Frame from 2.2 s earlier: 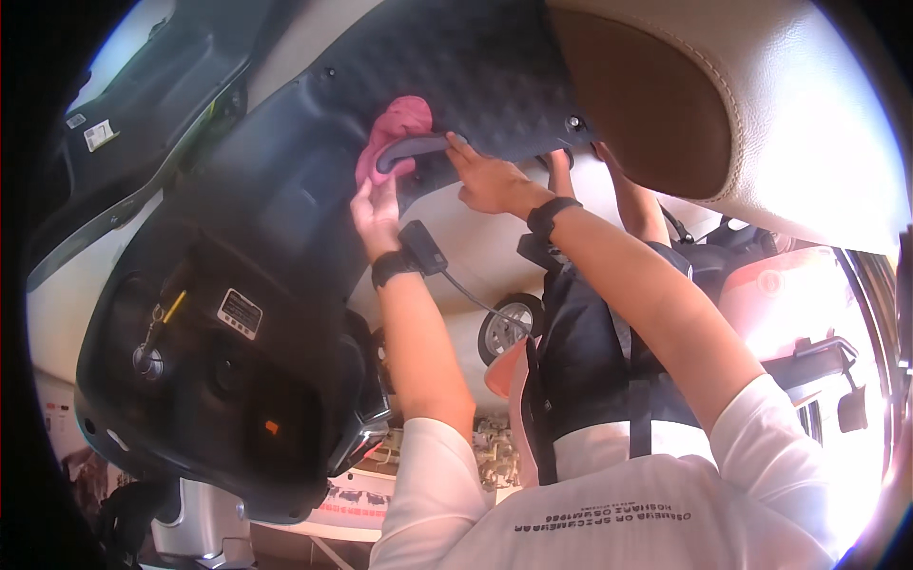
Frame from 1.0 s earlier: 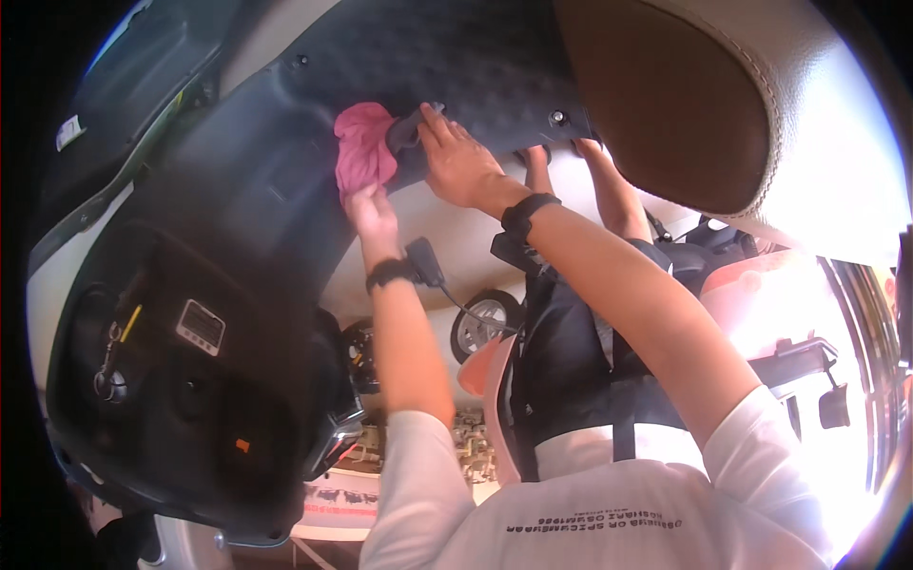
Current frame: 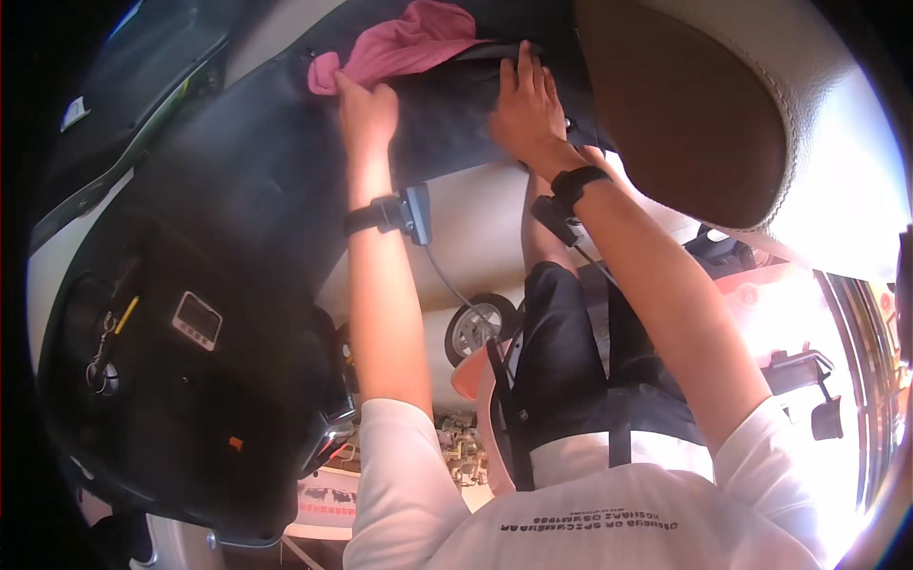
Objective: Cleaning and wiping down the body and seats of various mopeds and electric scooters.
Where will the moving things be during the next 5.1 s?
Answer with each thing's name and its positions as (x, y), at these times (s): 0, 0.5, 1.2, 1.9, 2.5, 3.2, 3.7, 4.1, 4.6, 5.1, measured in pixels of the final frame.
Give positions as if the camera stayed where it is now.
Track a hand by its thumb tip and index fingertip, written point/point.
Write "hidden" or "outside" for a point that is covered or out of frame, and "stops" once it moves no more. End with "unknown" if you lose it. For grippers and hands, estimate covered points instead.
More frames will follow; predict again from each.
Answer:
pink and gray cleaning cloth: (405, 46) (402, 116) (239, 135) (265, 111) (284, 157) (378, 119) (414, 111) (397, 31) (386, 95) (425, 74)
left hand: (381, 91)/(339, 75) (411, 150)/(406, 171) (217, 174)/(230, 167) (266, 128)/(229, 131) (268, 172)/(235, 171) (346, 134)/(316, 122) (400, 129)/(384, 128) (354, 71)/(336, 68) (321, 89)/(306, 97) (399, 104)/(377, 117)
right hand: (498, 103)/(506, 57) (464, 142)/(448, 122) (327, 161)/(317, 137) (346, 146)/(339, 130) (378, 191)/(349, 174) (487, 146)/(448, 123) (499, 132)/(482, 116) (464, 69)/(472, 34) (458, 130)/(447, 107) (449, 100)/(448, 89)

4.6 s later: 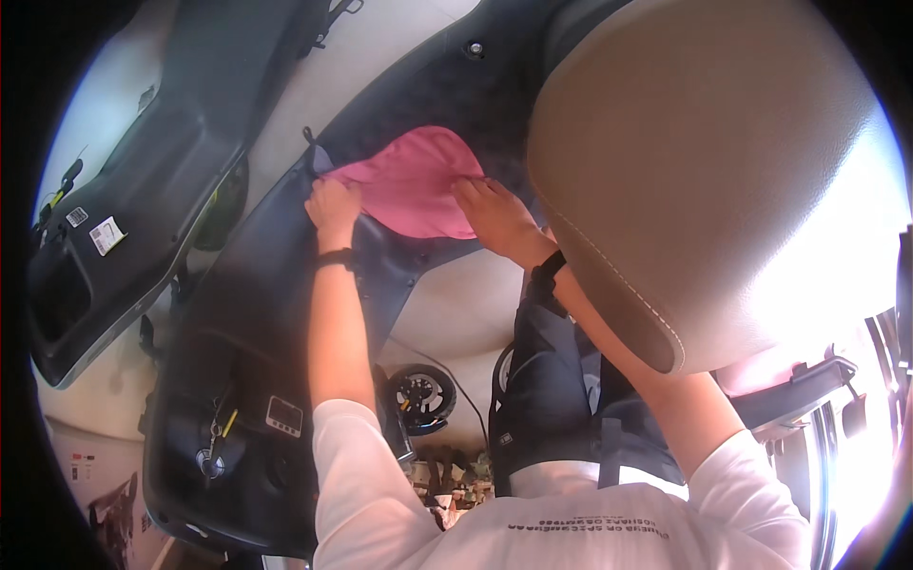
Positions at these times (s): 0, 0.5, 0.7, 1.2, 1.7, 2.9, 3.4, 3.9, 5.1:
pink and gray cleaning cloth: (415, 182) (446, 161) (460, 173) (447, 138) (474, 160) (515, 49) (487, 205) (512, 195) (550, 193)
left hand: (355, 180)/(343, 185) (428, 189)/(411, 200) (422, 181)/(404, 190) (436, 113)/(396, 90) (452, 177)/(443, 146) (566, 95)/(539, 31) (550, 182)/(536, 150) (507, 215)/(472, 199) (547, 219)/(505, 201)
right hand: (484, 211)/(471, 190) (471, 188)/(469, 176) (517, 195)/(512, 184) (493, 201)/(484, 161) (515, 176)/(514, 133) (568, 208)/(559, 169) (634, 246)/(628, 213) (580, 218)/(563, 196) (583, 220)/(596, 179)

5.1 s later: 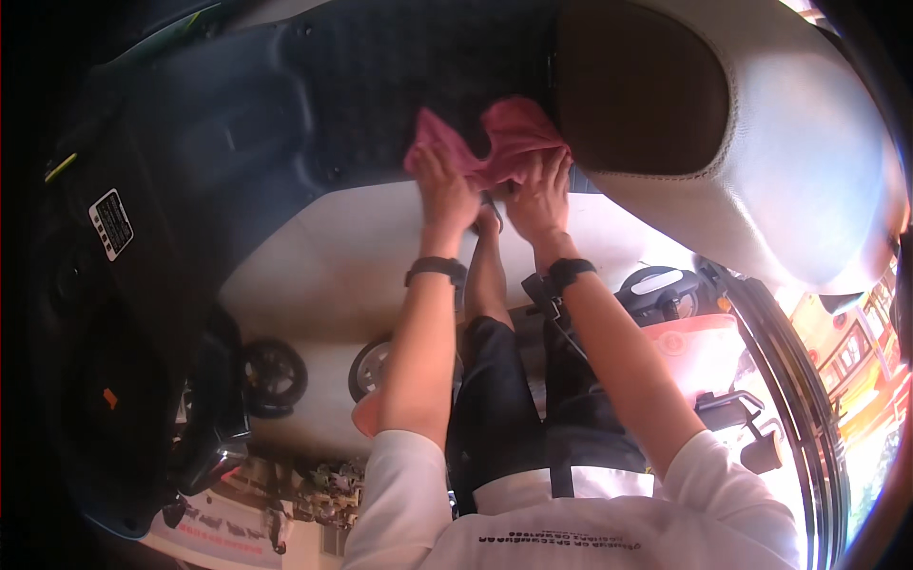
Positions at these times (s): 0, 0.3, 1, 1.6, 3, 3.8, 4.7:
pink and gray cleaning cloth: (488, 148) (492, 134) (496, 151) (482, 137) (469, 21) (470, 24) (487, 197)
left hand: (473, 175)/(439, 142) (476, 171)/(450, 130) (495, 185)/(458, 144) (451, 183)/(398, 168) (483, 48)/(464, 39) (509, 41)/(530, 21) (504, 170)/(489, 161)
right hand: (510, 185)/(539, 149) (488, 181)/(504, 148) (534, 213)/(532, 181) (506, 183)/(515, 139) (477, 146)/(496, 121) (508, 183)/(524, 160) (542, 210)/(546, 197)

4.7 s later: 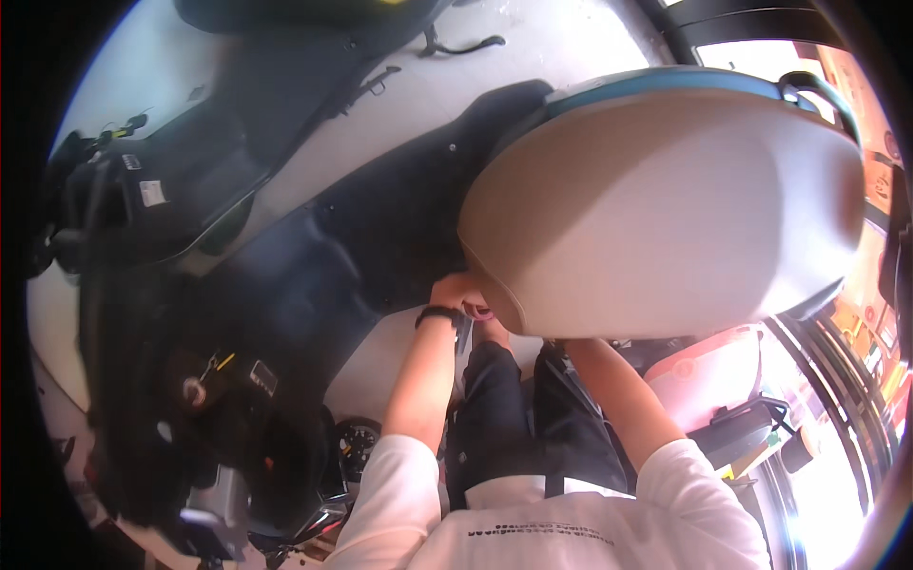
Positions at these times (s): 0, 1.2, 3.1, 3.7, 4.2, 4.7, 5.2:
pink and gray cleaning cloth: (481, 312) (583, 236) (554, 267) (609, 230) (589, 239) (626, 223) (635, 198)
left hand: (488, 290)/(479, 281) (558, 275)/(549, 252) (532, 293)/(515, 275) (583, 272)/(579, 253) (575, 276)/(574, 263) (609, 264)/(600, 241) (619, 242)/(611, 226)
right hand: (518, 314)/(522, 299) (628, 291)/(646, 268) (561, 282)/(559, 273) (614, 230)/(614, 223) (592, 240)/(589, 233) (628, 240)/(622, 234) (628, 200)/(626, 194)

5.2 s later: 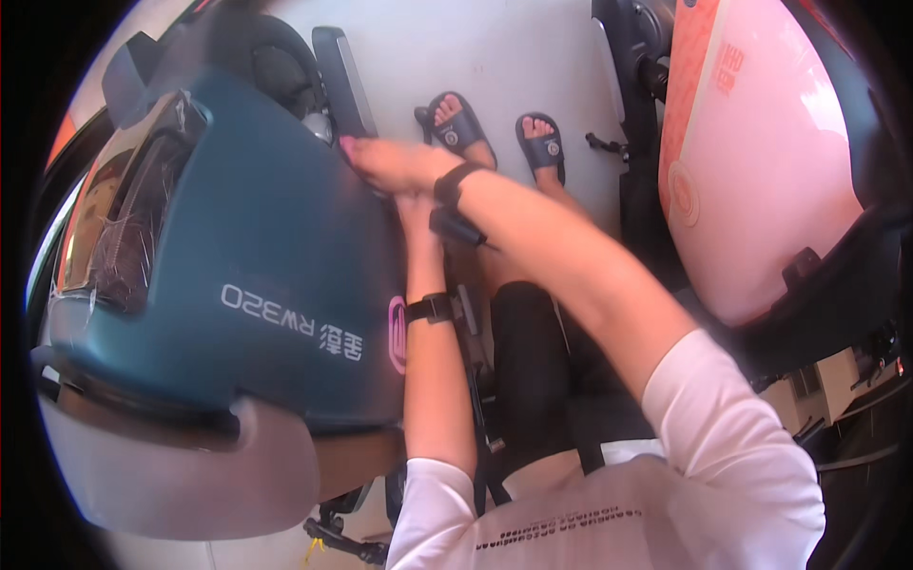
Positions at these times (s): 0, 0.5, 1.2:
pink and gray cleaning cloth: (352, 150) (346, 120) (331, 118)
left hand: (415, 186)/(399, 173) (408, 166)/(364, 162) (377, 154)/(364, 150)
right hand: (348, 182)/(345, 172) (333, 121)/(338, 105) (320, 135)/(331, 113)

